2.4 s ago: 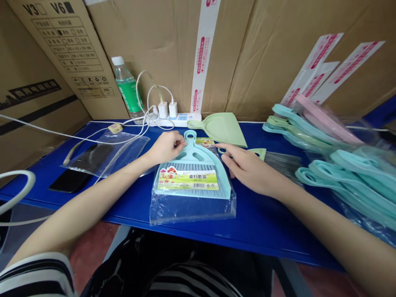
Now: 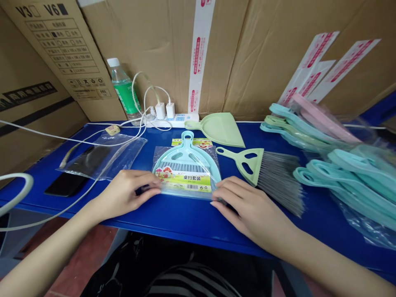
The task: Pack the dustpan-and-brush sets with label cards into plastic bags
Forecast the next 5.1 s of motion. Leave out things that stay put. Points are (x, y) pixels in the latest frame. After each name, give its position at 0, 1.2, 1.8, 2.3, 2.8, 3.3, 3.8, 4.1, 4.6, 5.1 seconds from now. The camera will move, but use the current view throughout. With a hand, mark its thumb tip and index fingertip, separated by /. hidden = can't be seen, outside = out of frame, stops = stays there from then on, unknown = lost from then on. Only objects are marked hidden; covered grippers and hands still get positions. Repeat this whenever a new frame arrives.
left hand: (159, 188)/(160, 190) (159, 174)/(166, 170) (168, 176)/(187, 177) (151, 174)/(172, 175) (151, 180)/(161, 176) (162, 177)/(170, 178) (165, 181)/(185, 178) (161, 182)/(175, 179) (159, 184)/(162, 180) (155, 176)/(155, 182)
right hand: (216, 195)/(212, 203) (219, 184)/(198, 186) (205, 182)/(196, 178) (214, 184)/(205, 177) (220, 199)/(215, 191) (209, 194)/(212, 195) (205, 186)/(195, 184) (211, 185)/(206, 190) (225, 186)/(216, 184) (217, 185)/(216, 188)

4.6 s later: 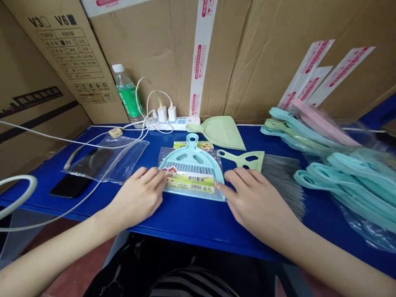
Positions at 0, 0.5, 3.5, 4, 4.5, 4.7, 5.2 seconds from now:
blue dustpan-and-brush set in clear bag: (191, 170) (190, 170) outside stops
green dustpan: (220, 132) (220, 132) (220, 132) (220, 132) (223, 131) (218, 129) (189, 148)
green brush with gray bristles: (261, 164) (261, 164) (261, 164) (261, 164) (259, 162) (260, 164) (269, 164)
left hand: (162, 186)/(165, 182) (158, 178)/(158, 184) (179, 193)/(192, 192) (204, 156)/(211, 151) (213, 142)/(211, 146) (206, 140)/(205, 145) (175, 163)/(178, 167)

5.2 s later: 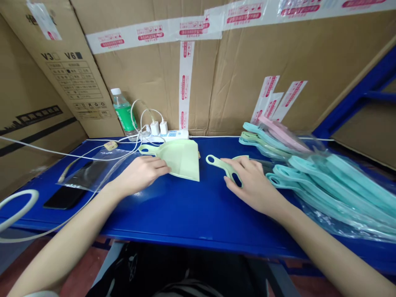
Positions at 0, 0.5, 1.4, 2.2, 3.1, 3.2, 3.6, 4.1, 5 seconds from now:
green dustpan: (178, 158) (196, 192) (198, 200) (198, 196) (184, 201) (183, 203) (181, 197) (182, 200) (184, 202)
green brush with gray bristles: (243, 169) (211, 166) (196, 190) (197, 192) (182, 197) (179, 199) (177, 195) (178, 196) (180, 198)
yellow label card: (174, 156) (174, 156) (174, 156) (174, 156) (174, 156) (174, 156) (175, 155) (186, 153) (196, 194)
left hand: (165, 171)/(168, 175) (192, 208)/(195, 209) (174, 173)/(164, 182) (176, 179)/(171, 186) (162, 193)/(150, 193) (158, 196)/(147, 195) (154, 200)/(143, 196) (155, 196)/(145, 195) (157, 195)/(146, 193)
right hand: (225, 175)/(215, 163) (194, 174)/(187, 158) (182, 184)/(175, 169) (186, 188)/(175, 171) (186, 176)/(181, 164) (185, 168)/(182, 160) (175, 158)/(178, 152) (188, 154)/(180, 142) (192, 197)/(186, 175)

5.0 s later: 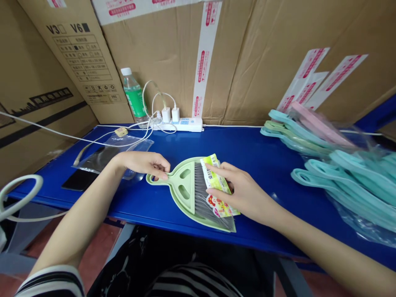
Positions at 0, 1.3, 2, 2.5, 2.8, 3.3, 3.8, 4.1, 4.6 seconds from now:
green dustpan: (199, 192) (203, 186) (210, 181) (209, 181) (211, 182) (211, 182) (205, 167) (211, 173) (216, 169)
green brush with gray bristles: (195, 188) (200, 184) (208, 179) (207, 179) (208, 179) (208, 178) (203, 165) (207, 170) (211, 166)
yellow label card: (218, 186) (216, 188) (220, 181) (220, 180) (223, 181) (222, 180) (216, 165) (220, 170) (224, 166)
clear plastic bag: (118, 155) (118, 155) (117, 156) (138, 164) (153, 170) (158, 171) stops
left hand: (170, 183)/(159, 181) (175, 177)/(167, 179) (144, 155)/(139, 156) unknown
right hand: (208, 187)/(200, 164) (203, 199)/(197, 169) (209, 192)/(202, 164) (211, 185)/(206, 159) (223, 162)/(224, 143) (229, 156)/(226, 143) (226, 159)/(225, 147) (221, 166)/(228, 146) (225, 163)/(218, 147)

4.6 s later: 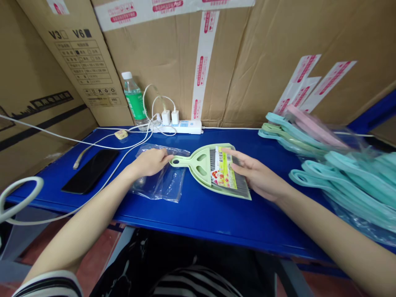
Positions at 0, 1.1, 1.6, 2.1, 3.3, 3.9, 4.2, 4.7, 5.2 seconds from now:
green dustpan: (216, 171) (219, 171) (213, 171) (212, 173) (210, 172) (210, 172) (209, 172) (208, 173) (208, 176)
green brush with gray bristles: (211, 167) (213, 168) (207, 168) (206, 169) (204, 169) (205, 169) (204, 169) (203, 170) (202, 174)
yellow label card: (224, 167) (227, 168) (222, 168) (221, 169) (218, 169) (218, 169) (218, 169) (217, 170) (216, 173)
clear plastic bag: (160, 173) (157, 169) (162, 172) (161, 173) (171, 172) (175, 174) (177, 172) (179, 173) (181, 177)
left hand: (171, 157)/(164, 164) (166, 157)/(165, 162) (178, 155)/(174, 160) (176, 158)/(172, 162) (167, 153)/(166, 143) (182, 164)/(182, 154) (183, 160)/(184, 150) (186, 165)/(187, 150) (191, 176)/(194, 155)
right hand: (225, 165)/(217, 149) (228, 163)/(216, 154) (223, 164)/(213, 155) (220, 166)/(211, 156) (220, 167)/(211, 156) (220, 167)/(211, 156) (220, 166)/(211, 155) (219, 166)/(210, 155) (219, 169)/(206, 157)

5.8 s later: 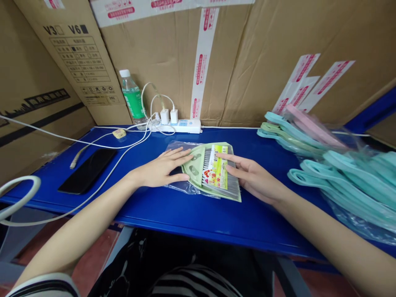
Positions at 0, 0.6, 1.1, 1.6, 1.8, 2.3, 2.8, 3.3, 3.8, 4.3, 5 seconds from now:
green dustpan: (207, 172) (207, 172) (209, 172) (200, 171) (195, 170) (192, 169) (191, 169) (193, 169) (192, 170) (193, 169) (185, 168)
green brush with gray bristles: (204, 168) (204, 168) (204, 169) (197, 168) (192, 167) (189, 166) (188, 167) (189, 167) (189, 167) (190, 166) (182, 164)
yellow label card: (217, 167) (217, 168) (218, 170) (210, 169) (205, 169) (203, 169) (203, 171) (205, 172) (203, 172) (201, 171) (194, 169)
left hand: (190, 179)/(197, 157) (160, 150)/(162, 154) (167, 158)/(167, 163) (158, 154)/(162, 157) (155, 151)/(159, 154) (155, 148)/(157, 151) (155, 148)/(158, 151) (155, 149)/(156, 151) (155, 149)/(156, 151) (155, 149)/(157, 151) (148, 147)/(148, 148)
right hand: (219, 165)/(210, 153) (219, 167)/(212, 154) (220, 166)/(213, 154) (221, 166)/(213, 157) (220, 168)/(214, 159) (218, 170)/(208, 165) (212, 177)/(203, 163) (215, 183)/(209, 163) (216, 179)/(202, 164) (220, 179)/(207, 160) (219, 180)/(207, 167)

